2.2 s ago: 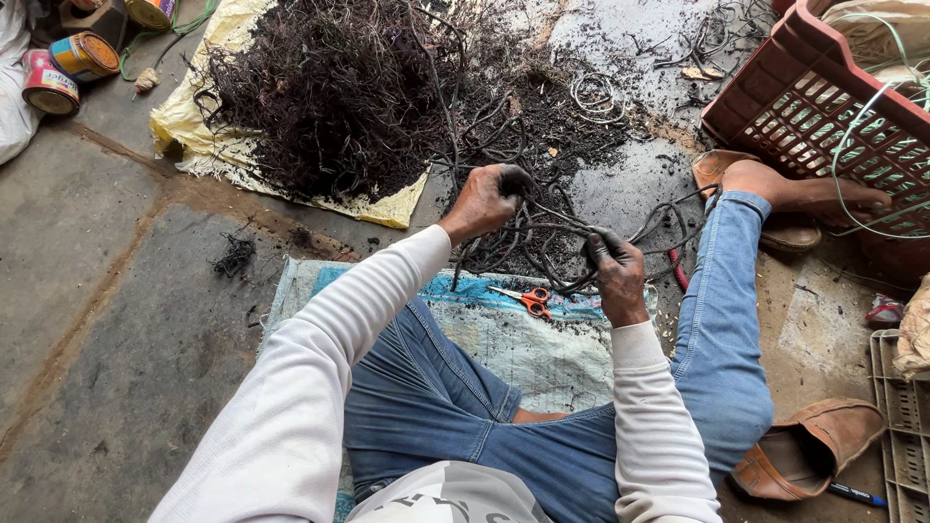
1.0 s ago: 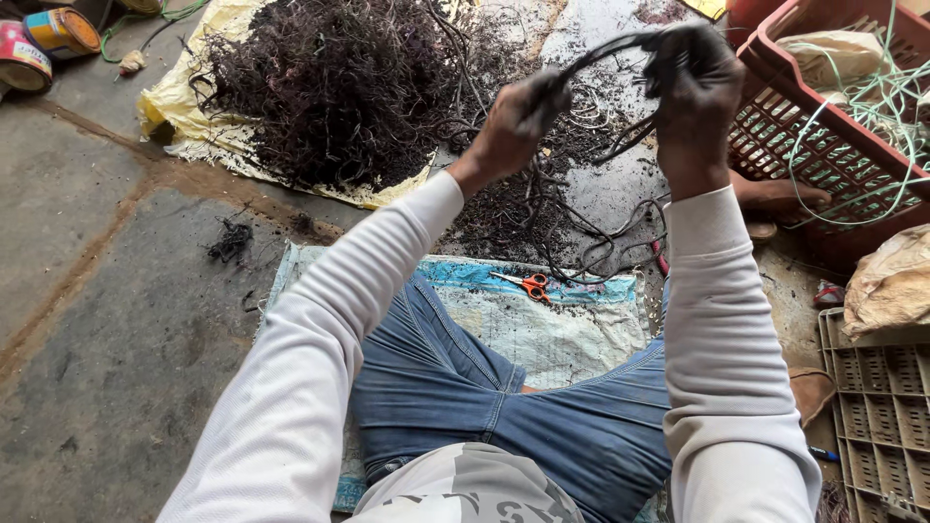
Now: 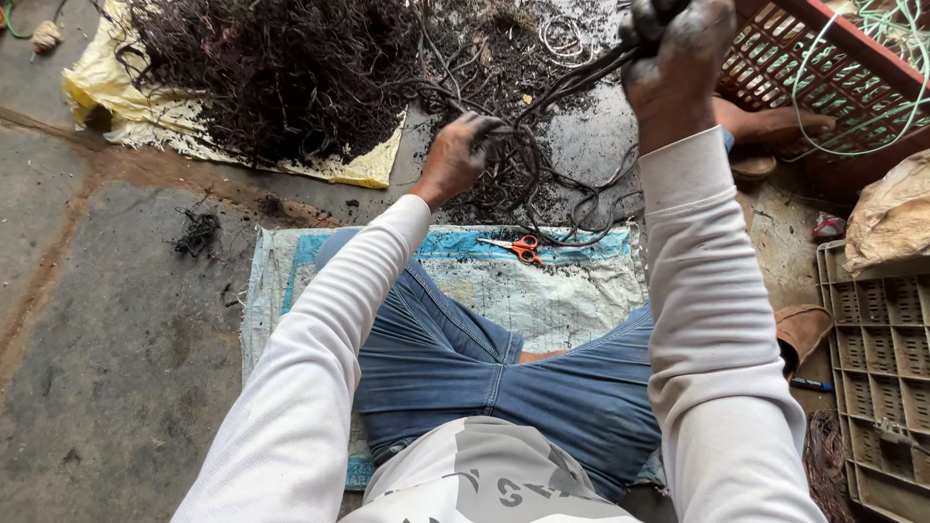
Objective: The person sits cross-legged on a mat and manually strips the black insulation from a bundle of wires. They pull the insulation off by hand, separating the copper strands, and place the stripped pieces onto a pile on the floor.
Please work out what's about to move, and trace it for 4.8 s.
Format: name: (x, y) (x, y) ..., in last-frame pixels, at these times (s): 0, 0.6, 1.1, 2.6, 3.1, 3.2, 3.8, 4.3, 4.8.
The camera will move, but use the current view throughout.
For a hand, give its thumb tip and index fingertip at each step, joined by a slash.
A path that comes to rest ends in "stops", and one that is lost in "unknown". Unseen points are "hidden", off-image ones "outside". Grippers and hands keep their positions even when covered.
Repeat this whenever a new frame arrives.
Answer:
black insulated wire bundle: (545, 116) (559, 107) (551, 127) (582, 214) (584, 221) (584, 222) (587, 230) (598, 200) (516, 193)
left hand: (497, 141)/(502, 124) (451, 73)/(443, 63) (420, 85)/(412, 83) (384, 115)/(370, 101) (269, 203)/(255, 195) (265, 217)/(254, 204) (456, 213)/(449, 182) (519, 225)/(524, 233) (513, 200)/(528, 200)
right hand: outside (854, 30)/(802, 53) (788, 88)/(761, 101) (743, 198)/(710, 195) unknown

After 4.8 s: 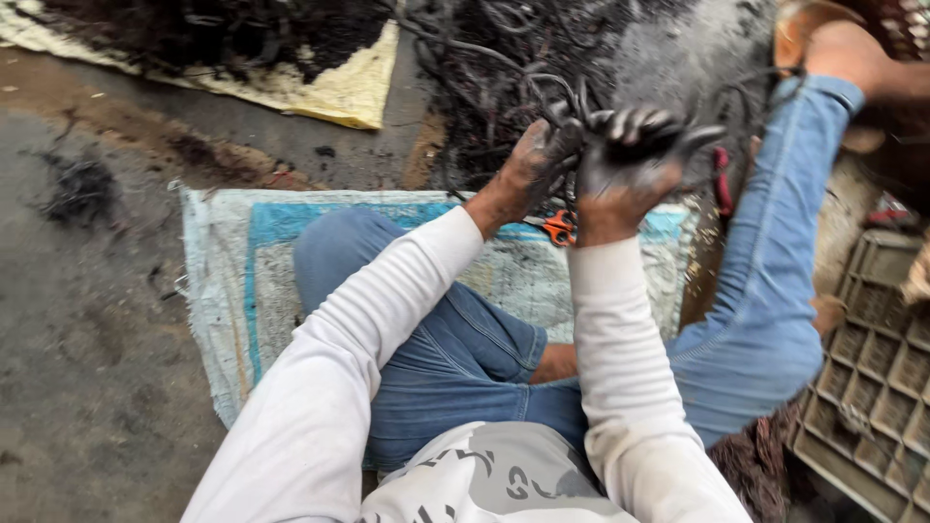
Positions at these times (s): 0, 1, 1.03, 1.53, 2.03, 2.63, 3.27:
black insulated wire bundle: (589, 113) (552, 113) (553, 113) (554, 132) (554, 108) (529, 103) (660, 97)
left hand: (580, 125)/(597, 119) (578, 124)/(572, 99) (571, 117)/(569, 90) (582, 161)/(592, 127) (572, 119)/(585, 108) outside/(530, 13) (676, 125)/outside
right hand: (724, 133)/(658, 129) (569, 170)/(567, 134) (562, 174)/(563, 138) (560, 136)/(601, 62) (612, 81)/(608, 45) (511, 154)/(532, 106) (676, 108)/(669, 93)

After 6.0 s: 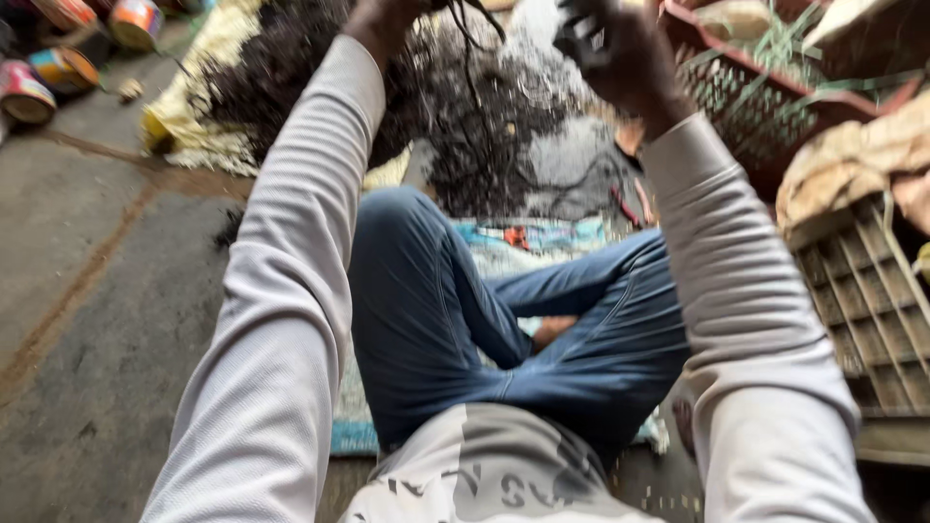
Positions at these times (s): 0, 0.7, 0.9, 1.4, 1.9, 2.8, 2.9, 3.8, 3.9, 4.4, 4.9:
black insulated wire bundle: (472, 44) (474, 50) (480, 23) (481, 56) (462, 94) (476, 113) (474, 113) (494, 125) (494, 124) (482, 110) (487, 111)
right hand: (555, 46)/(566, 26) (557, 42)/(544, 42) outside (554, 13)/(553, 8) (524, 111)/(523, 101) (505, 121)/(496, 115) (515, 115)/(507, 111) (556, 99)/(550, 106) (555, 93)/(550, 101) (506, 85)/(501, 88) (497, 92)/(494, 100)

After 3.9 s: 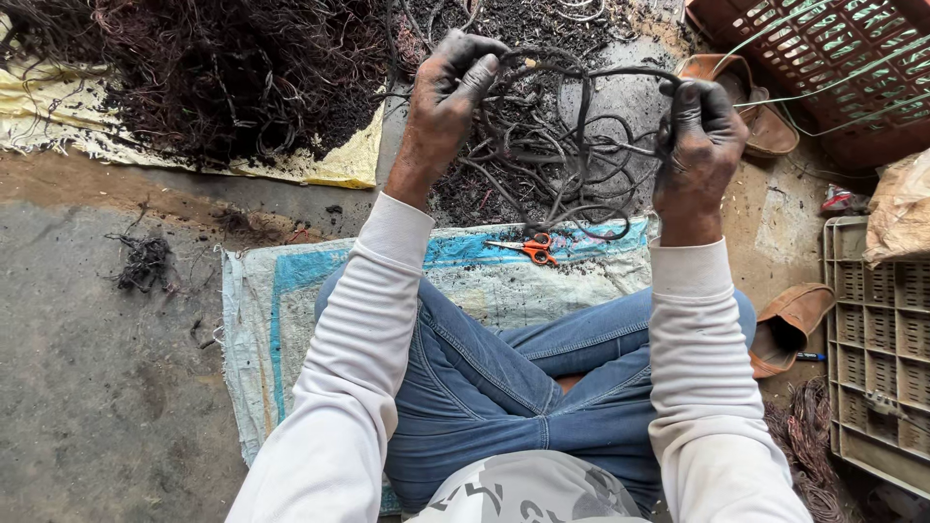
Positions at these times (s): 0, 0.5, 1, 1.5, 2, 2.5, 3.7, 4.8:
black insulated wire bundle: (570, 123) (560, 116) (569, 119) (590, 113) (555, 132) (587, 134) (570, 142) (506, 135)
left hand: (497, 61)/(506, 59) (532, 89)/(533, 68) (553, 106)/(537, 80) (565, 142)/(559, 85) (513, 83)/(529, 87) (544, 109)/(560, 82) (507, 103)/(518, 110) (399, 66)/(430, 53)
right hand: (690, 85)/(673, 91) (622, 95)/(608, 91) (597, 92)/(585, 97) (663, 28)/(646, 43) (628, 93)/(635, 73) (706, 64)/(666, 68) (671, 53)/(647, 59) (539, 155)/(536, 166)

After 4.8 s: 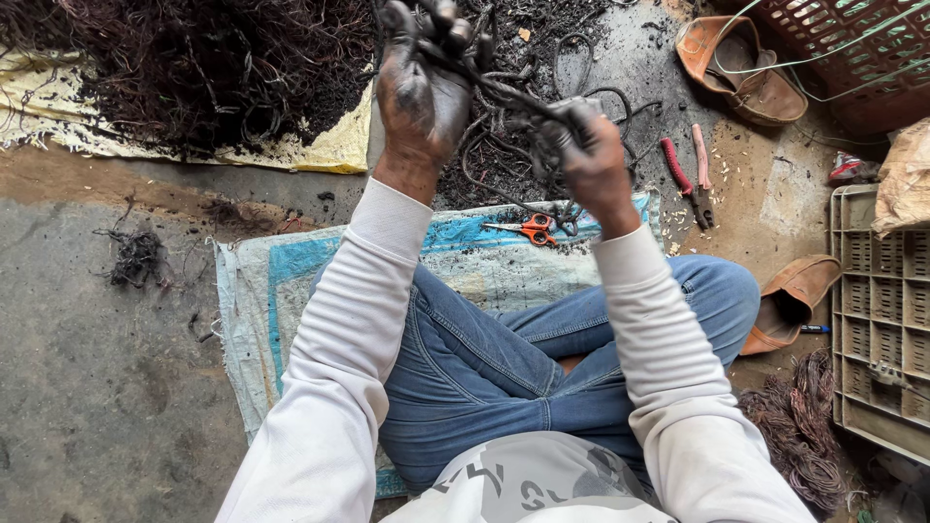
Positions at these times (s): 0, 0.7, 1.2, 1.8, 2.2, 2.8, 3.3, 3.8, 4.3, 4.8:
black insulated wire bundle: (509, 99) (557, 105) (528, 92) (509, 91) (506, 87) (503, 100) (490, 104) (539, 100) (549, 102) (536, 89)
left hand: (388, 21)/(423, 5) (564, 120)/(534, 20) (501, 48)/(512, 67) (404, 14)/(427, 3) (370, 3)/(398, 26) (394, 17)/outside (343, 8)/(351, 6) (525, 98)/(523, 27) (569, 150)/(544, 50) (547, 100)/(548, 80)
right hand: (545, 120)/(541, 133) (564, 62)/(573, 79) (531, 113)/(534, 80) (572, 112)/(555, 100) (616, 121)/(601, 106) (536, 149)/(532, 136) (549, 167)/(545, 158) (535, 144)/(542, 130) (547, 92)/(571, 71) (585, 90)/(582, 86)

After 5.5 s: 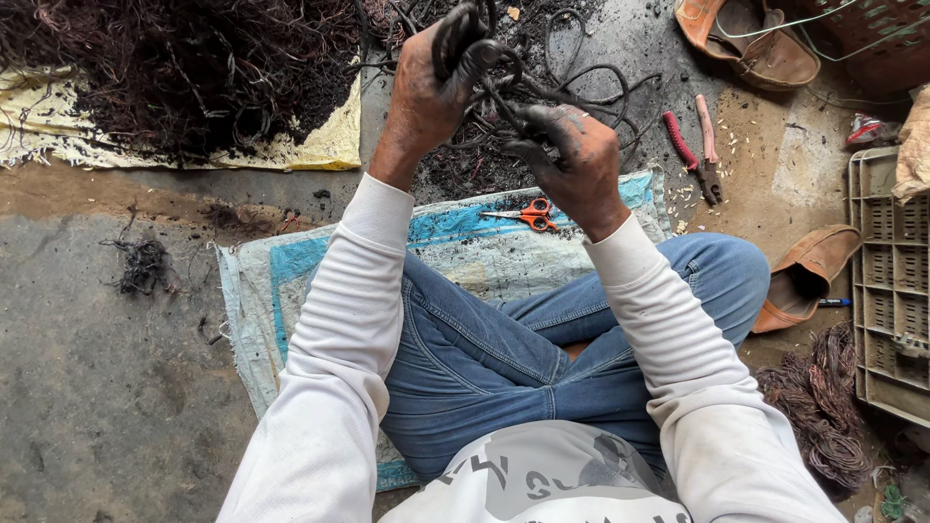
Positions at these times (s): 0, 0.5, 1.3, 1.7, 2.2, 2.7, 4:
black insulated wire bundle: (501, 87) (521, 83) (518, 101) (537, 74) (592, 109) (583, 133) (568, 118)
left hand: (492, 49)/(487, 42) (526, 97)/(500, 58) (515, 119)/(484, 27) (508, 66)/outside (555, 126)/(558, 127) (565, 117)/(574, 96) (556, 110)/(539, 84)
right hand: (505, 143)/(524, 111) (510, 134)/(560, 53) (517, 117)/(526, 52) (596, 61)/(580, 57) (617, 96)/(610, 95) (558, 161)/(542, 157) (544, 129)/(533, 127)

